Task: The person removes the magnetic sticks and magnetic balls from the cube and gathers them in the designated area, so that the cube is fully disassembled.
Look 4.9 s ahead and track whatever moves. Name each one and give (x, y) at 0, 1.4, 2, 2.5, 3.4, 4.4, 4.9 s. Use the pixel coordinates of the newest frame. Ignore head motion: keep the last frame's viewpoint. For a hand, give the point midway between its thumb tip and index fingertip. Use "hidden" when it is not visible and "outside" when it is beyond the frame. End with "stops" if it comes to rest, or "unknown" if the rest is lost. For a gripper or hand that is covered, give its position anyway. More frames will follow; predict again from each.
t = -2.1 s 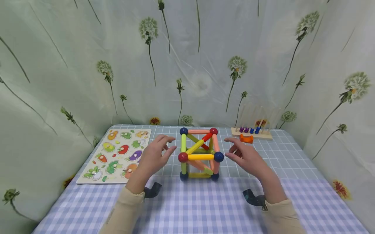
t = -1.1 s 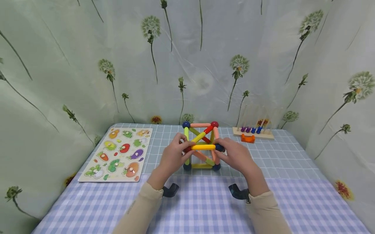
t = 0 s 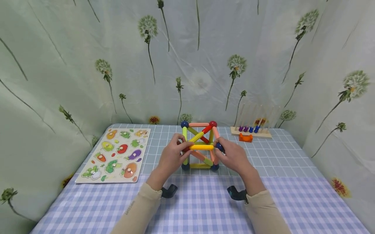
dark blue magnetic ball: (219, 147) (233, 146) (231, 143) (238, 147) stops
long pink magnetic stick: (216, 159) (216, 159) (216, 159) (216, 159) (219, 160) (232, 166) (248, 172)
right hand: (215, 148) (231, 146) (234, 143) (232, 150) (218, 159) (231, 165) (246, 167)

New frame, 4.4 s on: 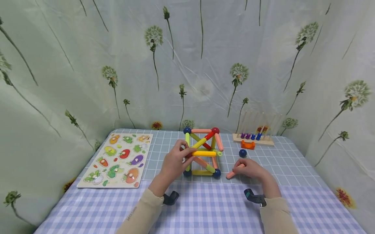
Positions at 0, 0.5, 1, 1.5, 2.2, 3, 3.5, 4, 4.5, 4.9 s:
long pink magnetic stick: (235, 172) (251, 178) (258, 178) (258, 164) (259, 166) (262, 171) stops
long yellow magnetic stick: (204, 153) (204, 153) (204, 153) (204, 153) (204, 153) (205, 154) (220, 149) (249, 161) (255, 171) (254, 174)
right hand: (233, 172) (248, 174) (252, 172) (255, 166) (226, 153) (211, 160) (222, 148) (245, 153) (249, 164) (253, 163)

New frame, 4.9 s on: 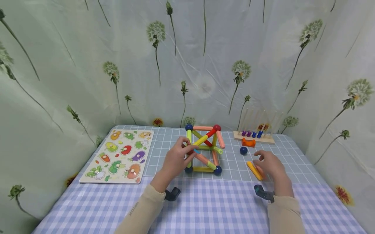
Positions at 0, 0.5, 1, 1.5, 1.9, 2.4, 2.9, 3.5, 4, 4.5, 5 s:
long yellow magnetic stick: (254, 171) (258, 168) (263, 161) (267, 165) stops
long pink magnetic stick: (221, 140) (221, 140) (221, 140) (221, 140) (221, 139) (226, 138) (225, 142) (232, 175) (231, 176) (244, 171) (259, 164)
right hand: (254, 161) (257, 166) (266, 160) (232, 141) (219, 145) (226, 140) (224, 147) (229, 155) (229, 177) (243, 171) (258, 164)

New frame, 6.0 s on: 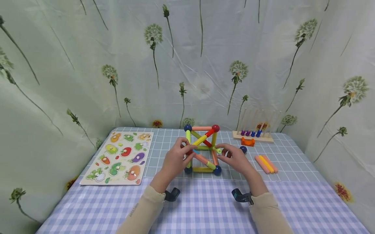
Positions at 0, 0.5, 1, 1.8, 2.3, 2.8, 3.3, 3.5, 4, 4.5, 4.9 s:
long light green magnetic stick: (218, 151) (224, 148) (227, 154) (249, 163) (257, 165) (255, 161) (257, 161) (257, 161) (259, 163) (261, 166) (261, 166)
right hand: (216, 153) (223, 149) (225, 150) (244, 157) (252, 162) (255, 160) (258, 159) (259, 159) (250, 155) (229, 151) (214, 153)

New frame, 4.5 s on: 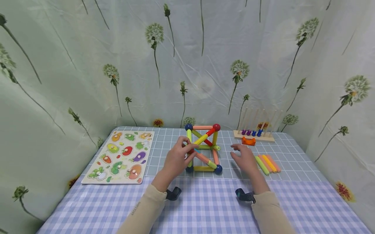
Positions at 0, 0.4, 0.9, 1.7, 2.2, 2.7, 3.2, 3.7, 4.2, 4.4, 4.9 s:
short light green magnetic stick: (217, 148) (217, 148) (216, 148) (226, 158) (229, 157) (221, 173) (211, 189) (206, 194) stops
right hand: (230, 150) (215, 152) (217, 155) (222, 161) (226, 155) (217, 170) (208, 186) (202, 191) (205, 172) (208, 165) (206, 164)

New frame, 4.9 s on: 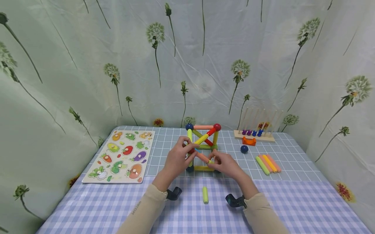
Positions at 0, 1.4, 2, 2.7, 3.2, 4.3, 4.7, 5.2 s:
short light green magnetic stick: (212, 161) (212, 159) (225, 165) (225, 165) (218, 186) (209, 192) stops
right hand: (206, 164) (207, 163) (224, 165) (221, 163) (212, 183) (205, 181) (209, 161) (205, 158)

